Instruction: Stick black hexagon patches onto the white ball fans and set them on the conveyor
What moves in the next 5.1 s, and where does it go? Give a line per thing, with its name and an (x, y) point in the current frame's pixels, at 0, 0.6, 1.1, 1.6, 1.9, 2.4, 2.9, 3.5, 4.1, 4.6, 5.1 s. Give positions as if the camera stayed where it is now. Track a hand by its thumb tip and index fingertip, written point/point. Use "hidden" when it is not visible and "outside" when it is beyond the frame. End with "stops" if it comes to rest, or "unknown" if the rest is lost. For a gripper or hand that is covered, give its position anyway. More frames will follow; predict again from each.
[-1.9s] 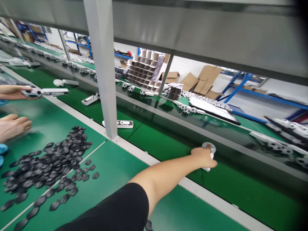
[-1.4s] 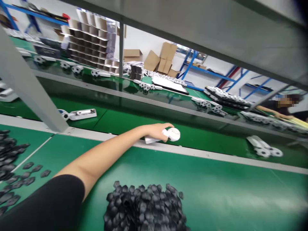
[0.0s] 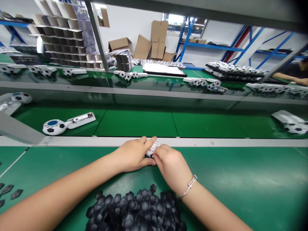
white soccer-ball handheld fan: (152, 149) (152, 148) (148, 156) (150, 154) (150, 153) (146, 152) (147, 155) (153, 153) (158, 154) (158, 158) (159, 159)
left hand: (155, 162)/(156, 139) (152, 156)/(158, 141) (151, 166)/(160, 150) (157, 167)/(161, 150) (155, 163)/(161, 150) (148, 171)/(152, 156) (150, 179)/(154, 163) (151, 172)/(158, 162) (147, 172)/(160, 160) (151, 173)/(160, 157) (157, 177)/(161, 158)
right hand: (156, 154)/(155, 157) (152, 190)/(153, 193) (163, 158)/(159, 159) (161, 161)/(159, 164) (172, 193)/(168, 201) (166, 173)/(157, 175) (157, 171)/(151, 176) (163, 193)/(165, 202) (159, 198)/(157, 199) (159, 168)/(156, 170) (159, 166)/(158, 174)

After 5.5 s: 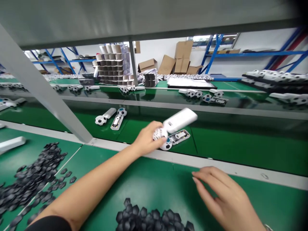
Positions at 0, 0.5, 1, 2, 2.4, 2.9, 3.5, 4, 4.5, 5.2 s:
white soccer-ball handheld fan: (170, 127) (259, 156) stops
white soccer-ball handheld fan: (119, 117) (127, 115) (149, 114) (188, 176) (186, 175) (188, 176) (198, 184) (186, 188) (189, 184) (190, 196)
left hand: (164, 140)/(163, 129) (134, 120)/(127, 114) (152, 122)/(141, 107) (184, 187)/(189, 167) (183, 188)/(190, 168) (189, 197)/(192, 169) (187, 185)/(185, 167) (181, 209)/(190, 181) (188, 213)/(190, 186) (191, 215)/(190, 180)
right hand: (198, 182)/(192, 178) (192, 194)/(186, 199) outside (199, 182)/(194, 183) (195, 185)/(188, 185) (187, 186)/(191, 187) outside (202, 206)/(192, 200) (189, 198)/(183, 195) outside/(212, 228)

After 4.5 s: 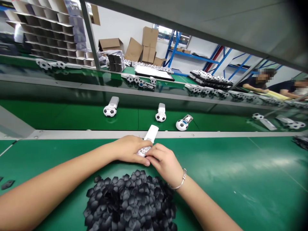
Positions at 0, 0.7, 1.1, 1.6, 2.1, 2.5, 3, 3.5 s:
white soccer-ball handheld fan: (147, 144) (147, 151) (147, 151) (148, 151) (148, 151) (147, 153) (147, 153) (141, 132)
left hand: (149, 166)/(151, 150) (151, 168)/(151, 146) (150, 164)/(155, 147) (153, 161)/(155, 149) (154, 162)/(153, 146) (150, 166)/(151, 145) (149, 164)/(149, 149) (141, 139)/(142, 124)
right hand: (149, 156)/(145, 155) (169, 174)/(163, 170) (158, 157)/(152, 159) (164, 166)/(161, 167) (170, 185)/(167, 185) (160, 163)/(160, 166) (149, 157)/(148, 159) (150, 152)/(153, 147)

